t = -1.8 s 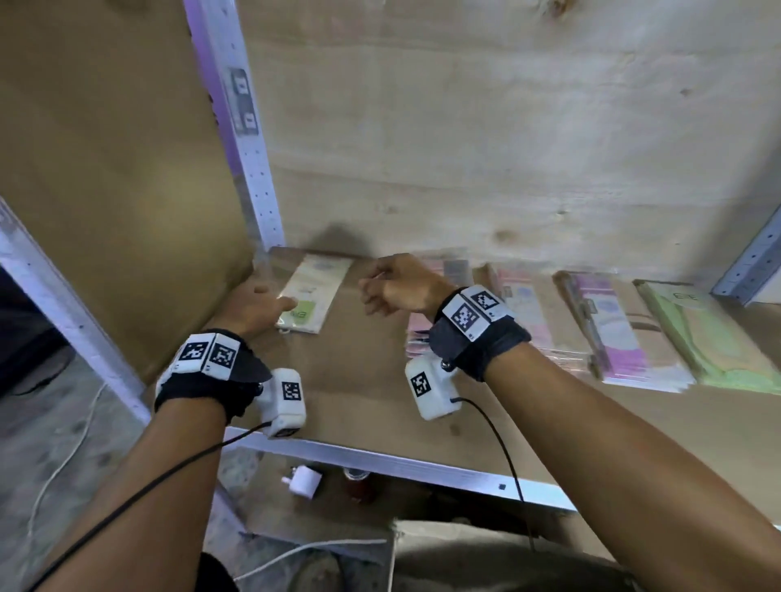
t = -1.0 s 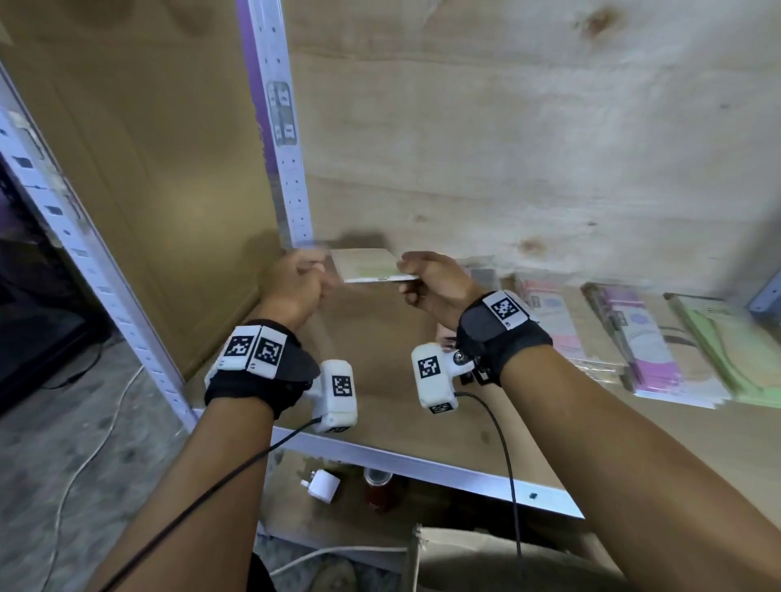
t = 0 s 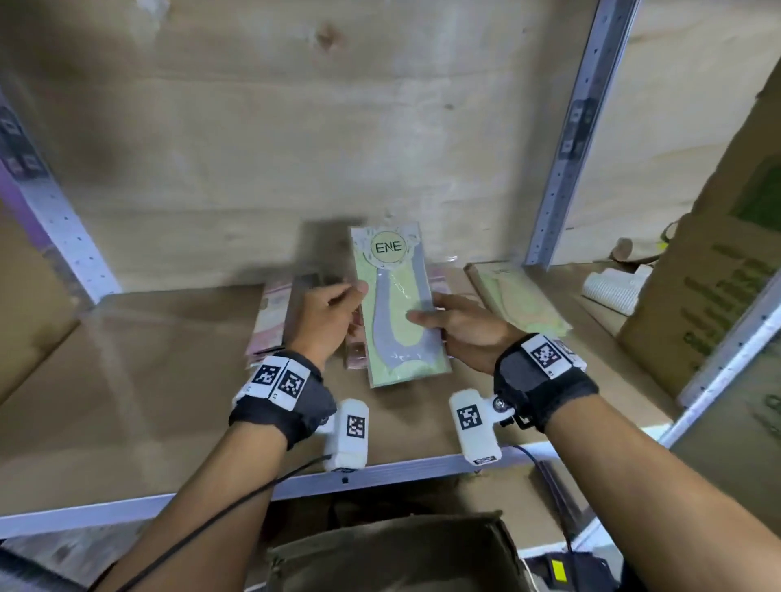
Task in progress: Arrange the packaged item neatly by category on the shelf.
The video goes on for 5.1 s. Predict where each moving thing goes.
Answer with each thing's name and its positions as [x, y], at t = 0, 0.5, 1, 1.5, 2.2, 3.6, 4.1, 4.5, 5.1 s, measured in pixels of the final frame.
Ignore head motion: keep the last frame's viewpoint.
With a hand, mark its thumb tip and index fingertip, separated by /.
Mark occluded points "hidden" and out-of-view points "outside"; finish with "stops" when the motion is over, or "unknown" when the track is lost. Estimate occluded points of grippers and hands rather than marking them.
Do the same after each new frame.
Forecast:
green ENE sock packet with grey sock: [398, 304] [393, 343] [387, 340] [414, 304] [465, 283] [511, 263] [523, 284] [524, 296] [515, 293]
left hand: [364, 286]/[369, 298] [340, 264]/[341, 282] [329, 272]/[335, 283] [390, 330]/[393, 324] [455, 301]/[445, 296] [513, 287]/[505, 281] [532, 305]/[495, 289] [527, 307]/[492, 289] [514, 275]/[481, 278]
right hand: [407, 315]/[399, 311] [412, 344]/[398, 337] [413, 338]/[402, 340] [437, 316]/[423, 312] [488, 311]/[493, 294] [534, 292]/[541, 276] [553, 305]/[555, 298] [552, 312]/[551, 309] [555, 293]/[560, 286]

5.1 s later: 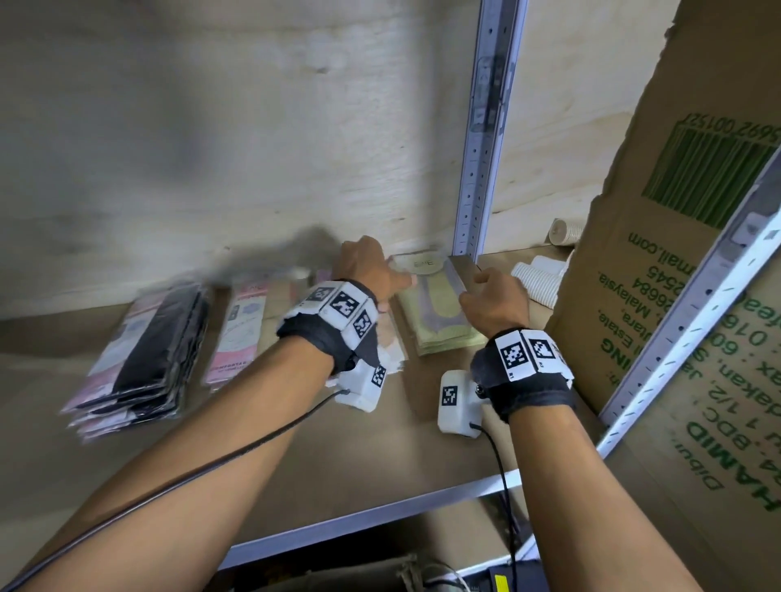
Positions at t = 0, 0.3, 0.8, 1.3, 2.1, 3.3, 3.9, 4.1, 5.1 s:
left hand: [417, 277]/[382, 281] [234, 265]/[222, 284] [105, 331]/[101, 340] [115, 381]/[120, 368] [91, 388]/[101, 360] [234, 342]/[234, 338] [243, 358]/[240, 350] [237, 360]/[234, 351] [297, 299]/[278, 286]
right hand: [468, 294]/[477, 284] [390, 293]/[381, 290] [143, 318]/[167, 300] [155, 357]/[171, 354] [121, 366]/[144, 364] [282, 335]/[299, 326] [269, 348]/[288, 341] [261, 349]/[281, 344] [372, 308]/[380, 297]

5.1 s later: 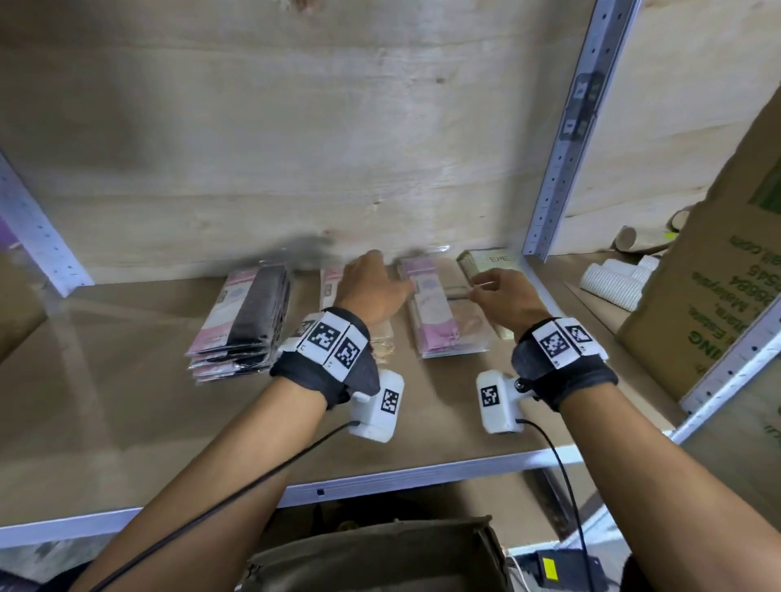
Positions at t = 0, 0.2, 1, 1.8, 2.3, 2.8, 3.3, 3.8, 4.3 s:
left hand: [413, 278]/[390, 267] [453, 293]/[428, 281] [442, 307]/[414, 290] [446, 308]/[419, 301] [449, 304]/[419, 290] [502, 246]/[476, 257] [531, 278]/[494, 276] [535, 282]/[497, 281] [531, 286]/[500, 283]
right hand: [467, 293]/[471, 284] [471, 303]/[477, 291] [470, 327]/[475, 309] [469, 333]/[468, 306] [467, 332]/[469, 307] [538, 281]/[531, 270] [543, 304]/[547, 288] [546, 314]/[538, 297] [555, 315]/[542, 298]

